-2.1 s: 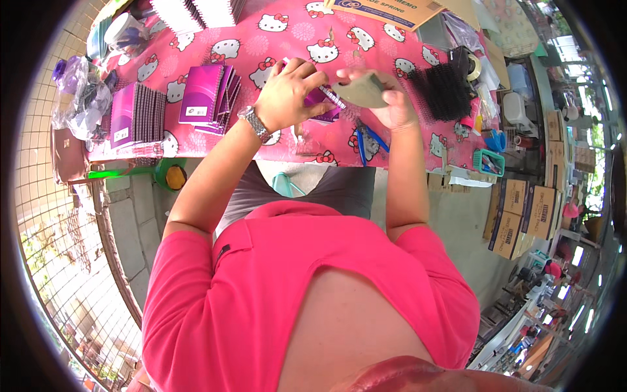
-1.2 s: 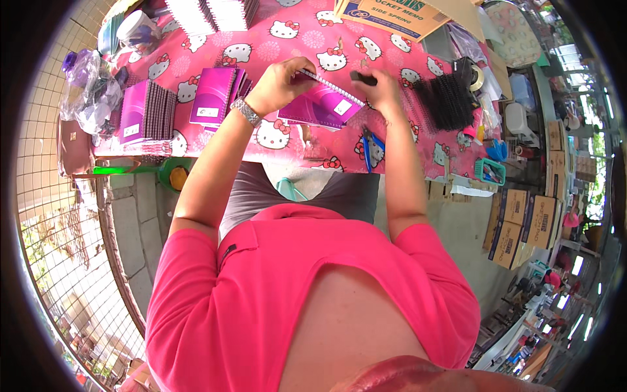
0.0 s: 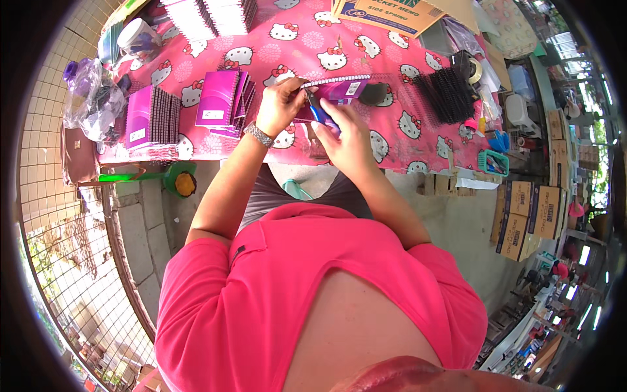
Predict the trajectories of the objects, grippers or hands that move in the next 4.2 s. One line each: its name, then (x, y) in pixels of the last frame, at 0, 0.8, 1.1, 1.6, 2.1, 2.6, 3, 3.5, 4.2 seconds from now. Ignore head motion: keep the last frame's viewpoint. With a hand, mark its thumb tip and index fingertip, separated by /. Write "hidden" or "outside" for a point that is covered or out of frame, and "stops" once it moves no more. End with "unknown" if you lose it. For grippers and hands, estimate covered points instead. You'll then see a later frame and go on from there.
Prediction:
dark green rubber pad: (373, 94) (373, 94) (373, 94) (373, 94) (373, 94) (364, 91) (365, 101) (375, 101) (351, 86)
blue-handled pliers: (319, 111) (381, 138) stops
purple pocket notebook: (337, 89) (219, 93) stops
purple pocket notebook: (306, 114) (306, 114) (322, 101) (328, 91) (324, 95) (328, 91) (330, 97) (333, 104) (329, 99)
black spiral coil: hidden hidden hidden (367, 103) (362, 108) (359, 110) (356, 111) (352, 109) (336, 93)
left hand: (305, 91)/(307, 83) (301, 105)/(301, 87) (317, 124)/(327, 115) (338, 99)/(338, 89) (341, 105)/(347, 94) (338, 110)/(341, 95) (336, 110)/(331, 91) (337, 110)/(335, 89) (325, 98)/(316, 79)
right hand: (313, 124)/(319, 100) (402, 96)/(407, 91) (384, 98)/(382, 89) (366, 109)/(362, 95) (362, 110)/(363, 94) (360, 91)/(373, 76) (373, 110)/(355, 91) (375, 105)/(356, 88) (353, 95)/(336, 80)

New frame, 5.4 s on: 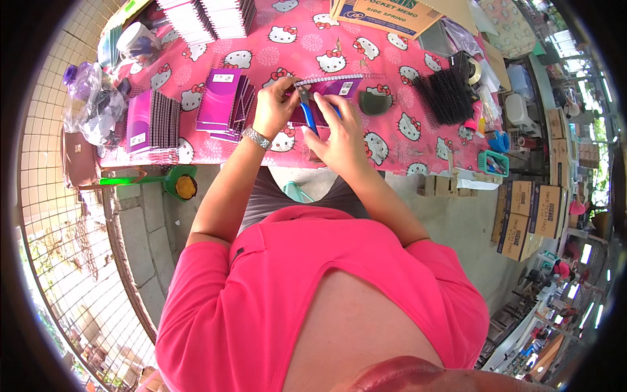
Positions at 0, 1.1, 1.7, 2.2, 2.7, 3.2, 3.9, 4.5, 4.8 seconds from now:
blue-handled pliers: (312, 109) (379, 150) stops
purple pocket notebook: (332, 89) (209, 98) stops
purple pocket notebook: (300, 117) (317, 105) (325, 96) (323, 96) (324, 96) (321, 98) (316, 100) (324, 102) (321, 102)
black spiral coil: hidden hidden (367, 107) (368, 112) (369, 112) (365, 108) (346, 115) (341, 107) (334, 105)
left hand: (296, 90)/(297, 80) (318, 134)/(324, 122) (337, 105)/(335, 94) (342, 104)/(337, 94) (341, 104)/(337, 94) (343, 109)/(347, 98) (326, 112)/(323, 94) (329, 111)/(327, 91) (324, 106)/(321, 92)
right hand: (311, 129)/(318, 93) (420, 102)/(423, 96) (360, 109)/(362, 100) (363, 116)/(365, 107) (363, 116)/(363, 104) (361, 113)/(365, 96) (369, 113)/(350, 93) (363, 104)/(344, 84) (349, 90)/(345, 82)

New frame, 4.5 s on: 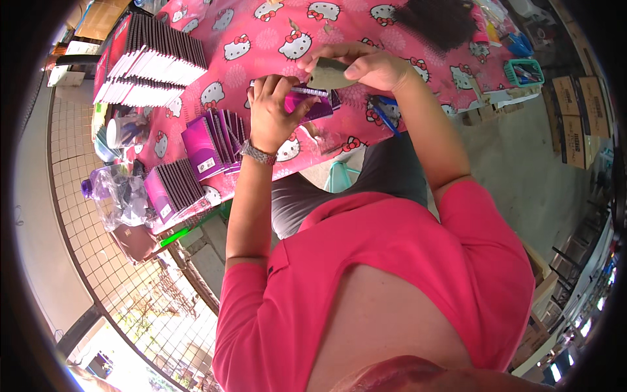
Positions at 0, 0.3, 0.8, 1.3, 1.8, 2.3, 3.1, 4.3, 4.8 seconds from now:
dark green rubber pad: (331, 74) (337, 69) (345, 63) (350, 59) (330, 78) (309, 78) (367, 56) stops
blue-handled pliers: (383, 111) (383, 111) (383, 111) (383, 111) (383, 111) (383, 111) (381, 112) (367, 100) (385, 109)
purple pocket notebook: (298, 98) (294, 100) (291, 96) (297, 103) (300, 105) (298, 102) (299, 91) (193, 144) (202, 140)
black spiral coil: (318, 93) (312, 92) (312, 83) (317, 93) (315, 98) (301, 94) (296, 76) hidden hidden
left hand: (312, 100)/(298, 83) (304, 98)/(292, 88) (304, 93)/(296, 82) (305, 98)/(293, 88) (305, 103)/(290, 91) (291, 100)/(277, 86) (280, 91)/(272, 86) (181, 158)/(175, 157) (198, 161)/(189, 161)
right hand: (334, 81)/(307, 68) (318, 70)/(315, 61) (311, 91)/(315, 78) (343, 68)/(341, 51) (346, 74)/(309, 69) (319, 89)/(298, 81) (380, 123)/(388, 97) (360, 102)/(363, 84) (410, 37)/(415, 29)

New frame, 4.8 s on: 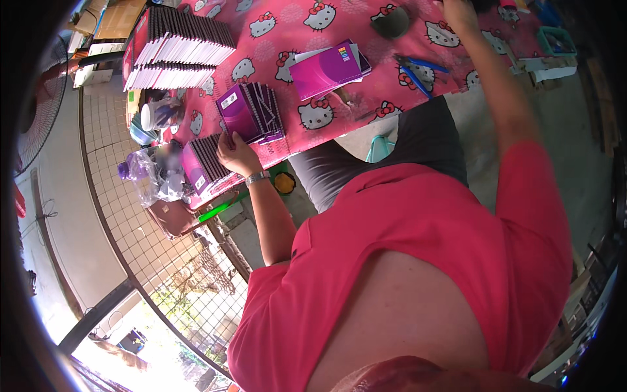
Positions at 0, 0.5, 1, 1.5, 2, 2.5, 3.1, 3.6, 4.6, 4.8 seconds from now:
dark green rubber pad: (391, 23) (391, 23) (391, 23) (391, 23) (391, 23) (352, 42) (345, 41) (329, 31) (395, 17) (395, 17)
blue-handled pliers: (413, 70) (413, 70) (413, 70) (413, 70) (413, 70) (413, 70) (413, 70) (413, 70) (317, 78) (310, 85)
purple pocket notebook: (325, 70) (329, 66) (322, 58) (324, 59) (323, 61) (327, 64) (327, 61) (325, 63) (331, 47) (332, 43)
black spiral coil: hidden hidden (357, 45) (353, 51) (351, 57) (349, 59) (340, 57) (323, 49) (318, 37) (319, 35)
left hand: (233, 132)/(224, 133) (336, 92)/(342, 78) (328, 57)/(325, 47) (332, 56)/(326, 45) (337, 63)/(333, 50) (336, 65)/(318, 55) (339, 61)/(318, 50) (317, 58)/(298, 50) (303, 63)/(295, 51) (301, 67)/(293, 53)
right hand: (439, 4)/outside (419, 10)/outside (360, 46)/(351, 35) (359, 57)/(347, 46) (344, 51)/(343, 34) (355, 54)/(335, 45) (357, 52)/(331, 44) (332, 43)/(314, 36) (323, 94)/(312, 65) (314, 94)/(300, 68)

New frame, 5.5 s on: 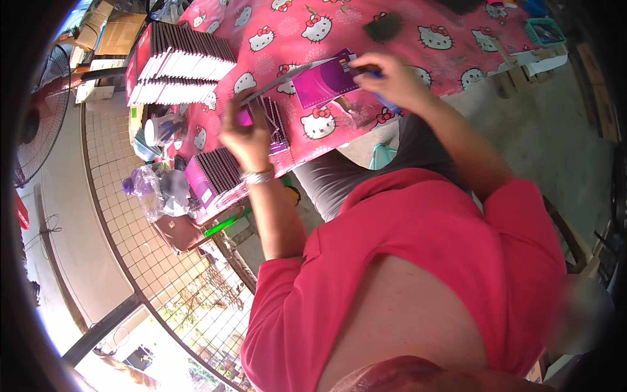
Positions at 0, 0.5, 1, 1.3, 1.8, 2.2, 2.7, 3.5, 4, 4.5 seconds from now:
dark green rubber pad: (383, 26) (383, 26) (383, 26) (383, 26) (383, 26) (383, 26) (383, 26) (355, 46) (346, 53) (327, 51)
blue-handled pliers: (380, 90) (427, 66) stops
purple pocket notebook: (263, 95) (241, 122) stops
purple pocket notebook: (324, 82) (324, 82) (327, 73) (315, 65) (318, 69) (319, 71) (320, 71) (326, 76) stops
black spiral coil: hidden hidden hidden hidden (357, 56) (355, 62) (356, 63) (354, 70) (355, 69) (330, 67)
left hand: (253, 103)/(251, 88) (322, 86)/(313, 71) (318, 83)/(324, 73) (323, 60)/(323, 49) (332, 66)/(329, 57) (335, 68)/(329, 60) (344, 71)/(341, 55) (343, 77)/(326, 66) (341, 75)/(322, 63) (321, 76)/(307, 64)
right hand: (357, 80)/(350, 64) (428, 5)/(432, 2) outside (367, 59)/(362, 36) (358, 55)/(348, 48) (359, 61)/(350, 52) (354, 67)/(349, 50) (363, 59)/(334, 51) (357, 63)/(333, 57) (338, 61)/(316, 54)

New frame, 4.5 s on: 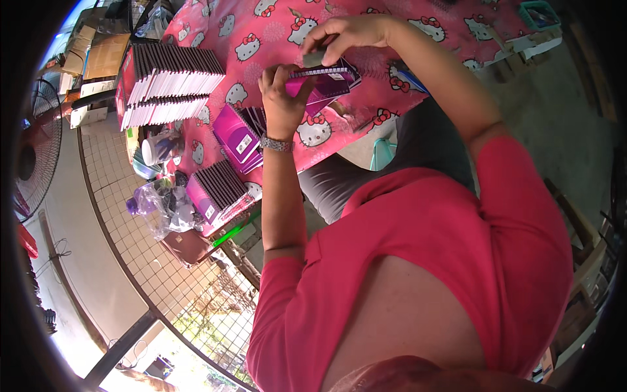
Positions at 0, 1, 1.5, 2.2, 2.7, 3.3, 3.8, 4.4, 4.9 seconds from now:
dark green rubber pad: (315, 56) (364, 26) stops
blue-handled pliers: (406, 77) (399, 71) (310, 95) (393, 77) (398, 73) stops
purple pocket notebook: (317, 82) (312, 65) (312, 57) (230, 136) stops
purple pocket notebook: hidden (317, 85) (317, 85) (317, 85) (316, 77) (308, 76) (307, 79) stops
black spiral coil: (321, 71) (307, 50) (306, 51) hidden hidden hidden hidden hidden hidden
black spiral coil: hidden hidden hidden hidden hidden (351, 55) (342, 66) (339, 68) (337, 65)
left hand: (313, 80)/(297, 69) (291, 78)/(280, 72) (294, 78)/(286, 71) (229, 157)/(217, 158) (334, 99)/(331, 85) (318, 73)/(315, 63) (322, 74)/(315, 66) (324, 74)/(318, 65) (327, 77)/(322, 64)
right hand: (328, 64)/(306, 57) (393, 74)/(394, 47) (314, 101)/(299, 79) (382, 68)/(378, 59) outside (352, 57)/(337, 45) (344, 69)/(335, 60) (342, 70)/(332, 65) (339, 72)/(331, 57)

